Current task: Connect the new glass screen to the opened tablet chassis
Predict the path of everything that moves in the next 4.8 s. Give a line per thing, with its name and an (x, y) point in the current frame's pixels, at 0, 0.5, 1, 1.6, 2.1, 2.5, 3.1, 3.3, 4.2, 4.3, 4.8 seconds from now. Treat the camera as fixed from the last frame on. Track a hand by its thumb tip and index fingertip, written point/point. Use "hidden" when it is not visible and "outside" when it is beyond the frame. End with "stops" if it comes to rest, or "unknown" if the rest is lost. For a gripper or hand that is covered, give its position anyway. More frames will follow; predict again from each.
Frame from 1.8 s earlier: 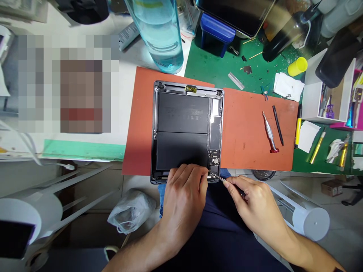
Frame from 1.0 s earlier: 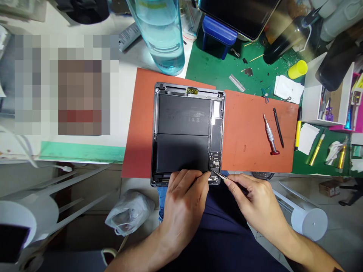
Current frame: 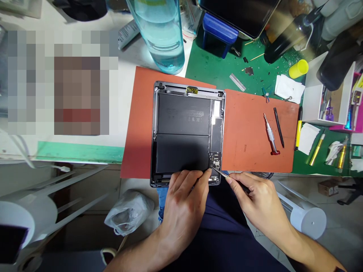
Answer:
left hand: (203, 182)/(212, 171) (202, 181)/(211, 175) (197, 189)/(207, 182) (203, 189)/(211, 182) (202, 189)/(211, 182) (204, 189)/(212, 176) (203, 189)/(212, 175) (201, 189)/(213, 175) (202, 186)/(212, 171) stops
right hand: (230, 178)/(225, 185) (232, 178)/(226, 183) (230, 185)/(223, 187) (228, 183)/(222, 188) (228, 183)/(222, 187) (229, 183)/(224, 186) (229, 179)/(223, 185) stops

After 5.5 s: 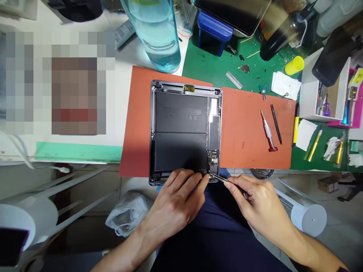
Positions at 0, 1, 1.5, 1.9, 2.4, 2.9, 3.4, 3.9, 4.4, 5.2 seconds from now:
metal tweezers: (227, 182) (227, 181) (227, 181) (230, 180) (231, 169) (227, 167) (227, 167) (227, 167) (240, 167) (233, 170)
left hand: (199, 187)/(210, 177) (201, 186)/(211, 175) (201, 186)/(212, 174) (201, 185)/(213, 173) (194, 188)/(205, 178) (194, 190)/(204, 180) (196, 192)/(208, 183) (194, 191)/(205, 182) (200, 189)/(210, 177) (199, 187)/(211, 180)
right hand: (229, 182)/(223, 184) (228, 180)/(224, 187) (229, 181)/(224, 187) (232, 180)/(227, 186) (214, 173)/(228, 180) (213, 172)/(225, 180) (214, 173)/(226, 180) (214, 172)/(225, 180) (224, 171)/(235, 178) (219, 174)/(230, 181)

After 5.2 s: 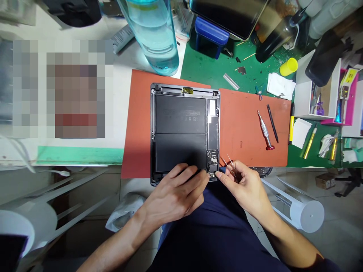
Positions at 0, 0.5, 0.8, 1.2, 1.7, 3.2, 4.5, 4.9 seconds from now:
left hand: (199, 186)/(211, 179) (200, 185)/(212, 176) (200, 183)/(212, 171) (201, 182)/(211, 171) (201, 182)/(212, 168) (203, 182)/(215, 166) (197, 188)/(209, 177) (196, 188)/(210, 179)
right hand: (219, 173)/(229, 179) (219, 171)/(229, 178) (218, 170)/(229, 177) (219, 169)/(229, 177) (217, 167)/(226, 176) (219, 165)/(227, 176) (223, 170)/(235, 180) (213, 170)/(222, 178)

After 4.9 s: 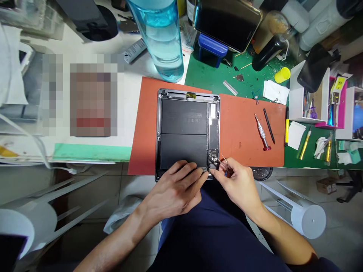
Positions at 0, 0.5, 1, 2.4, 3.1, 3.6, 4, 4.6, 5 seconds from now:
opened tablet chassis: (188, 135) (187, 136) (188, 136) (189, 143) (182, 174) (185, 176) (188, 177) (189, 199) (196, 203)
metal tweezers: (228, 166) (230, 166) (249, 147) (248, 153) stops
small yellow tape piece: (191, 95) (191, 95) (191, 95) (189, 96) (162, 121) (167, 123) (172, 122) (181, 130) (200, 138)
left hand: (197, 185)/(210, 176) (200, 184)/(209, 175) (191, 182)/(206, 174) (158, 177)/(169, 180) (158, 172)/(159, 152) (157, 178)/(157, 155) (158, 183)/(159, 156) (172, 191)/(171, 165) (187, 199)/(187, 180)
right hand: (213, 168)/(222, 176) (216, 166)/(225, 172) (249, 151)/(246, 142) (212, 173)/(207, 179) (221, 189)/(215, 195) (219, 189)/(214, 192) (218, 192)/(215, 193) (232, 184)/(228, 184) (197, 162)/(195, 154)

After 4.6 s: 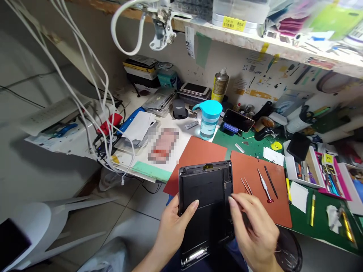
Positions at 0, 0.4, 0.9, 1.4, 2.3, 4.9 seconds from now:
opened tablet chassis: (207, 210) (210, 215) (212, 216) (213, 216) (214, 227) hidden
small yellow tape piece: (208, 167) (219, 174) hidden hidden (224, 177) hidden
left hand: (198, 201)/(197, 188) (204, 213)/(205, 202) (208, 218)/(211, 208) (208, 218)/(211, 208) (208, 216)/(203, 200) unknown
right hand: (235, 204)/(232, 198) (218, 181)/(217, 177) (225, 184)/(220, 183) (229, 181)/(221, 181) (228, 178)/(223, 180) (318, 92)/(311, 86)

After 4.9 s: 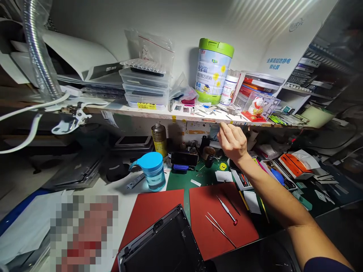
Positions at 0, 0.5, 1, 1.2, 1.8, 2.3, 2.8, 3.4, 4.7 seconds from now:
right hand: (219, 133)/(216, 130) (224, 135)/(219, 129) (214, 227)/(206, 224) (213, 250)/(203, 247) (219, 262)/(210, 253) (217, 262)/(210, 253) (218, 267)/(208, 257) (217, 265)/(206, 256) (215, 228)/(207, 227)

